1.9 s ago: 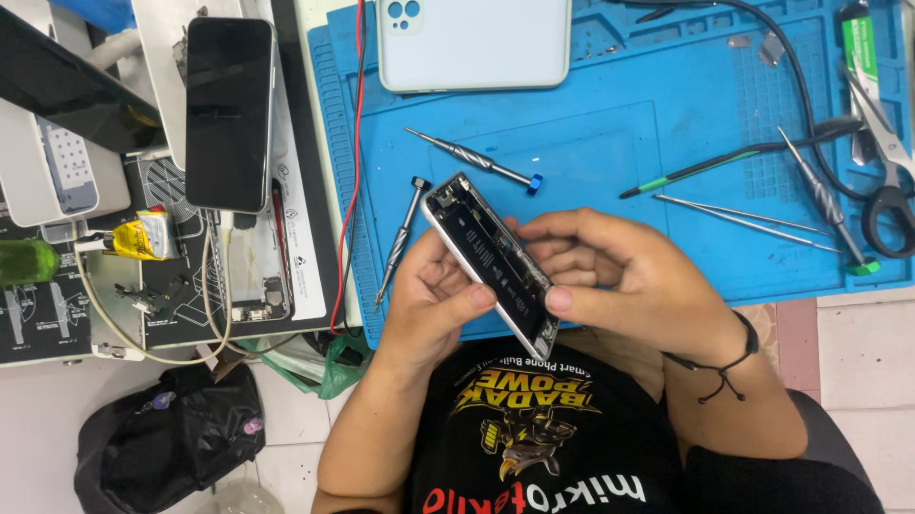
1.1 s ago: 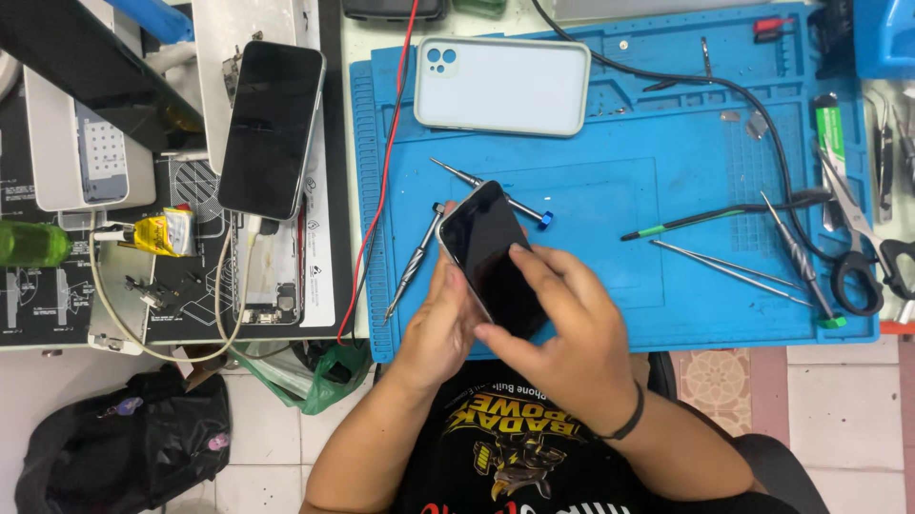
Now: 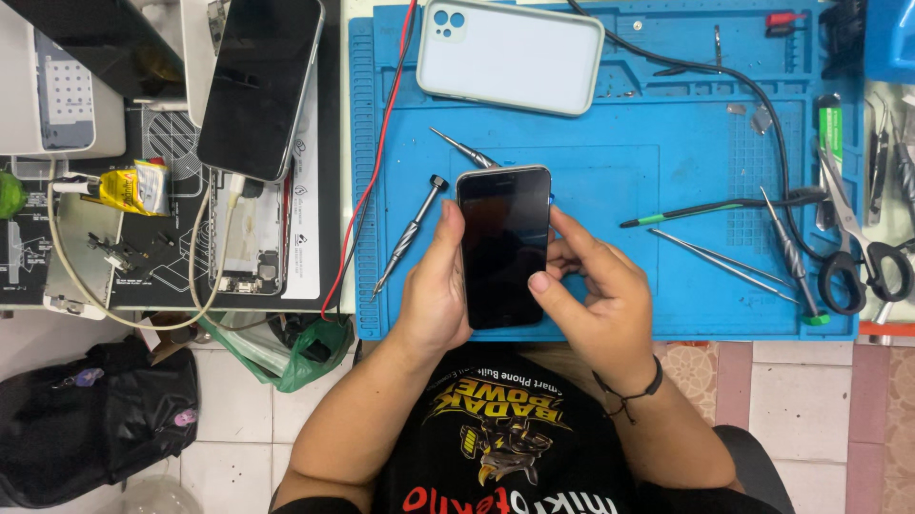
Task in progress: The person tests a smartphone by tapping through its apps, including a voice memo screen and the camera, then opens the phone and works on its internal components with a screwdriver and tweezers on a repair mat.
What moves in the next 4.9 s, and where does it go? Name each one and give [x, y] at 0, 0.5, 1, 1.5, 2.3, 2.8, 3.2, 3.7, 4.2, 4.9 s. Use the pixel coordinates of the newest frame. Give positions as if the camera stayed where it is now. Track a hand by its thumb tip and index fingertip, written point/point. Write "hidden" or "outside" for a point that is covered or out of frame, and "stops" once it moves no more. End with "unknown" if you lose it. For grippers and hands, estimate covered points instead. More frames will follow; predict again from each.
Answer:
silver smartphone with black front: [505, 247] [502, 238] [502, 233] [502, 230] [508, 233] [511, 232] [511, 232] [514, 232] stops
right hand: [531, 279]/[554, 210] [523, 297]/[554, 207] [521, 309]/[547, 201] [524, 308]/[548, 199] [533, 274]/[559, 212] [524, 277]/[555, 209] [534, 278]/[558, 207] [541, 268]/[561, 210] [524, 278]/[558, 212] [522, 279]/[562, 218]

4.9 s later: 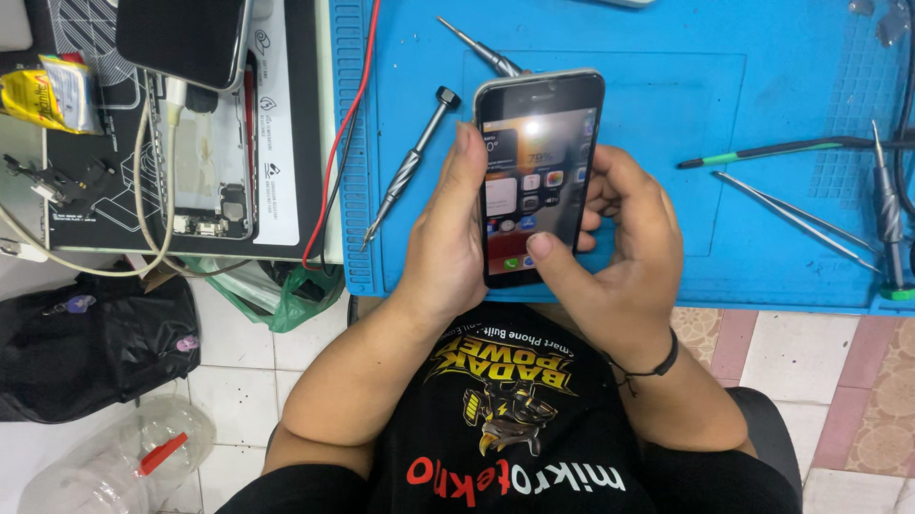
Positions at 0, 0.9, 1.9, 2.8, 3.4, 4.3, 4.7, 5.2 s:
silver smartphone with black front: [535, 177] [546, 183] [539, 178] [524, 170] [529, 172] [538, 184] [539, 188] [543, 197]
left hand: [459, 128]/[566, 138] [468, 129]/[570, 133] [462, 125]/[576, 137] [438, 120]/[555, 114] [444, 122]/[559, 123] [455, 130]/[571, 126] [459, 136]/[576, 137] [459, 139]/[582, 144]
right hand: [534, 236]/[595, 157] [564, 220]/[602, 166] [546, 225]/[601, 160] [527, 290]/[593, 212] [524, 298]/[581, 221] [683, 224]/[711, 196] [638, 215]/[657, 207] [600, 241]/[616, 201]

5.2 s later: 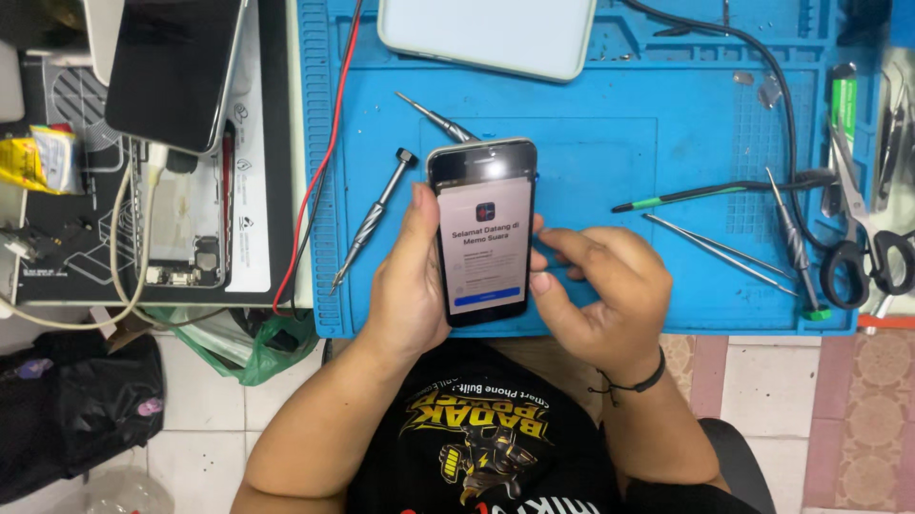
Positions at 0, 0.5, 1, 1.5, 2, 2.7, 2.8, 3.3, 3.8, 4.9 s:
silver smartphone with black front: [485, 231] [492, 227] [494, 227] [497, 229] [476, 215] [773, 414] [793, 442] [791, 448] [773, 441] [605, 323]
left hand: [411, 185]/[516, 188] [421, 184]/[514, 185] [424, 184]/[512, 184] [423, 186]/[514, 187] [395, 176]/[485, 132] [576, 341]/[654, 198] [578, 351]/[658, 215] [598, 391]/[691, 265] [592, 393]/[710, 294] [493, 306]/[627, 260]
right hand: [538, 269]/[548, 234] [511, 287]/[533, 238] [519, 284]/[532, 239] [504, 291]/[533, 239] [608, 266]/[593, 233] [580, 260]/[579, 243] [594, 255]/[590, 232] [584, 253]/[585, 233] [584, 252]/[583, 235] [627, 261]/[614, 250]

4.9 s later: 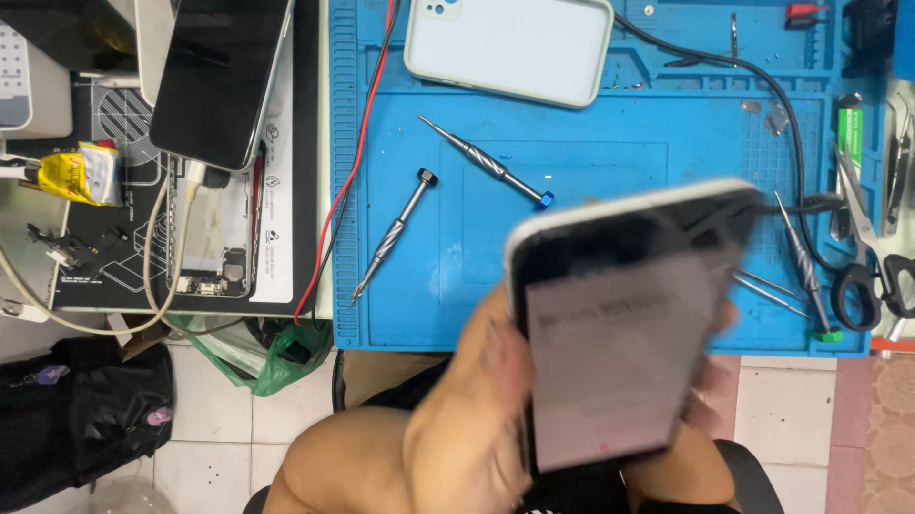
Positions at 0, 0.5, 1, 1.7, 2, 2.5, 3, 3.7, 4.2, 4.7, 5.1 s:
silver smartphone with black front: [625, 331] [505, 243] [510, 246] [519, 253] [526, 255] [521, 253] [523, 254] [525, 255] [523, 254] [513, 246] [514, 246]
left hand: [520, 313]/[645, 272] [434, 221]/[510, 186] [450, 215]/[520, 191] [458, 218]/[527, 202] [468, 225]/[520, 196] [457, 223]/[516, 195] [461, 226]/[531, 195] [465, 222]/[539, 193] [457, 223]/[531, 199] [451, 212]/[541, 196] [447, 204]/[549, 204]
right hand: [640, 276]/[627, 265] [518, 314]/[565, 244] [577, 286]/[583, 227] [570, 290]/[577, 228] [545, 277]/[568, 232] [567, 274]/[591, 198] [572, 277]/[591, 198] [566, 280]/[593, 198] [562, 284]/[588, 202] [524, 326]/[575, 195] [517, 331]/[578, 199]

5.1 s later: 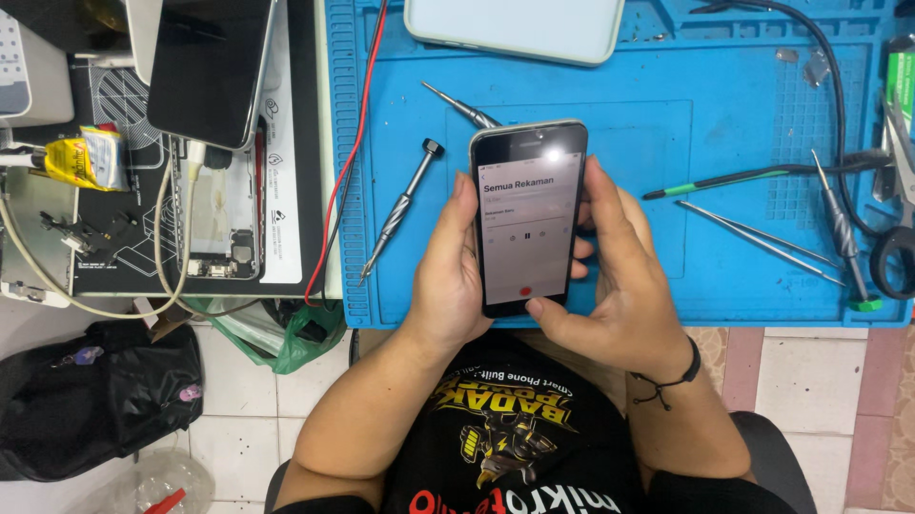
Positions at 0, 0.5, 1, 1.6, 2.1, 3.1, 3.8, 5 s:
right hand: [533, 306]/[595, 165] [541, 308]/[592, 168] [539, 300]/[601, 162] [528, 301]/[596, 157] [540, 296]/[590, 154] [552, 288]/[597, 173] [565, 271]/[601, 172] [563, 264]/[602, 164]

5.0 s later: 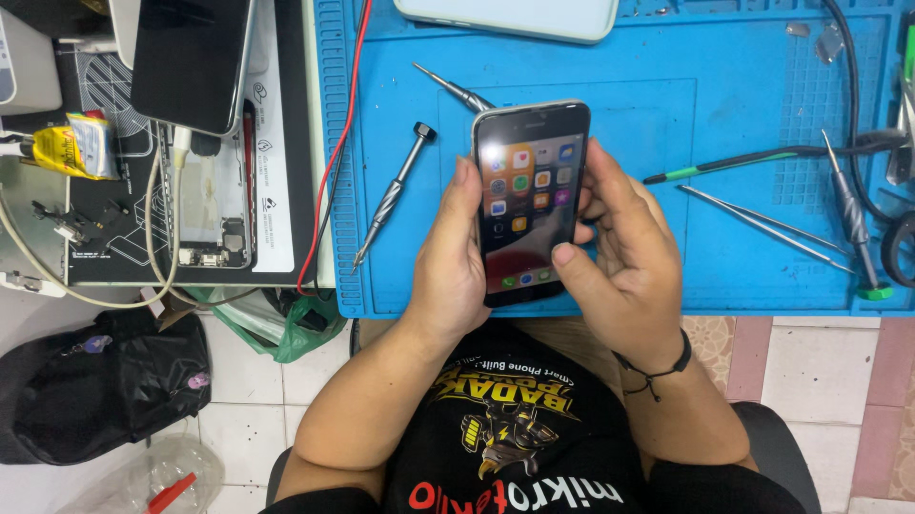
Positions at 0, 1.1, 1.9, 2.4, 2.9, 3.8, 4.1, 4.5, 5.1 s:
silver smartphone with black front: [529, 203] [525, 199] [526, 202] [526, 204] [525, 205] [529, 197] [528, 196] [535, 212] [547, 232]
left hand: [457, 159]/[563, 153] [454, 161]/[558, 155] [454, 160]/[562, 158] [453, 162]/[562, 160] [453, 161]/[559, 160] [474, 175]/[534, 138] [499, 206]/[491, 132] [550, 271]/[509, 137] [555, 294]/[503, 151]
right hand: [557, 251]/[596, 148] [509, 268]/[595, 151] [552, 244]/[595, 158] [547, 254]/[596, 158] [548, 254]/[595, 155] [522, 271]/[591, 161] [514, 300]/[558, 191] [547, 319]/[567, 188] [591, 325]/[588, 203]

